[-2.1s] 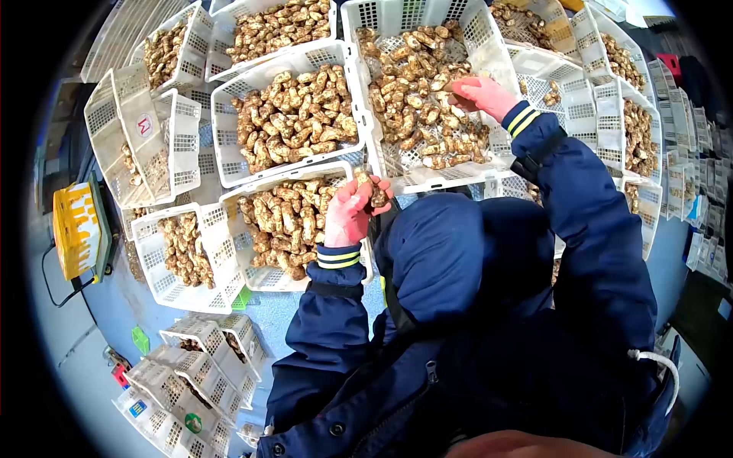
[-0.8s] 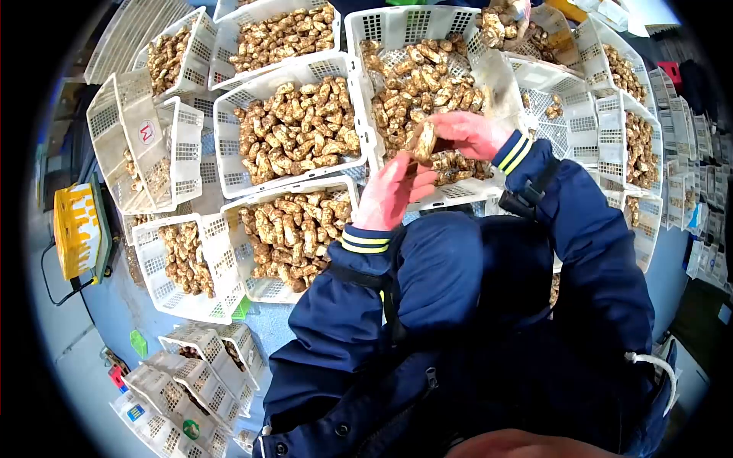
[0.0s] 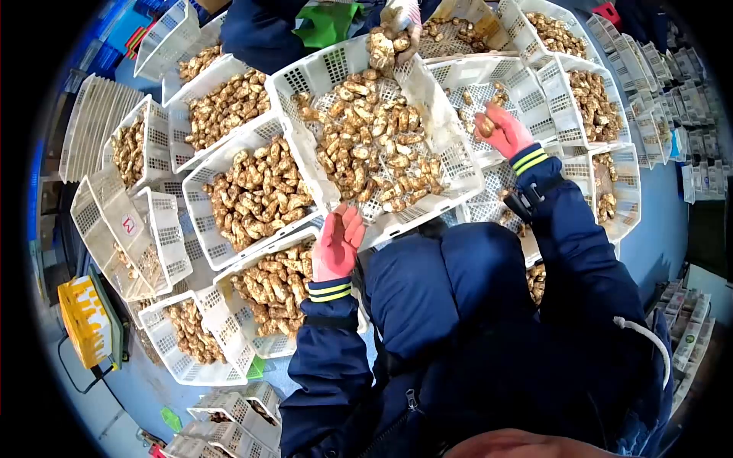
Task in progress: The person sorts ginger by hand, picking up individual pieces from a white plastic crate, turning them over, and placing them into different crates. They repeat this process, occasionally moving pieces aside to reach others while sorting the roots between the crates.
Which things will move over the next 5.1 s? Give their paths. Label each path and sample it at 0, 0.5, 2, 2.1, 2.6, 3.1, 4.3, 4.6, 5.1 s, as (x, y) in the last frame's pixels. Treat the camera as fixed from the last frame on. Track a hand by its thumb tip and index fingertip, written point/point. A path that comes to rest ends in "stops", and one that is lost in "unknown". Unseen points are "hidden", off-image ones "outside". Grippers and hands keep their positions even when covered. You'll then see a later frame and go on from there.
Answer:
tan and brown ginger piece: (486, 125) (476, 138) hidden hidden hidden hidden hidden hidden hidden
ginger piece with a round brown end: hidden hidden (304, 211) (303, 210) (308, 206) (315, 199) hidden hidden hidden
left hand: (327, 216)/(343, 204) (330, 217)/(345, 206) (302, 212)/(313, 192) (301, 212)/(314, 192) (326, 210)/(314, 209) (303, 222)/(314, 204) (229, 246)/(239, 231) (271, 244)/(280, 229) (318, 231)/(327, 217)
right hand: (490, 114)/(481, 103) (468, 135)/(468, 132) (334, 205)/(324, 192) (336, 207)/(336, 197) (327, 203)/(310, 178) (324, 186)/(305, 174) (333, 197)/(325, 196) (364, 137)/(354, 135) (367, 171)/(366, 163)

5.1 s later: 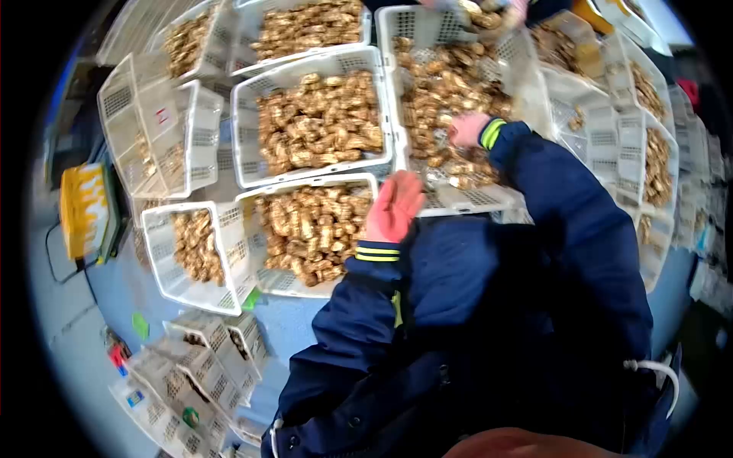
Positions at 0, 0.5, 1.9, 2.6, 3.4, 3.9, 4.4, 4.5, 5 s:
stubby tan ginger piece: hidden hidden (439, 174) (577, 256) (578, 223) (587, 171) hidden hidden hidden
left hand: (389, 180)/(402, 170) (391, 182)/(408, 173) (434, 174)/(439, 159) (556, 247)/(574, 238) (337, 367)/(371, 345) (281, 360)/(286, 357) (291, 346)/(298, 339) (294, 340)/(299, 332) (302, 330)/(308, 318)
right hand: (453, 139)/(452, 131) (457, 152)/(452, 144) (517, 130)/(496, 112) (621, 266)/(601, 225) (584, 212)/(577, 206) (600, 175)/(592, 168) (613, 170)/(609, 156) (612, 176)/(609, 161) (610, 206)/(605, 197)

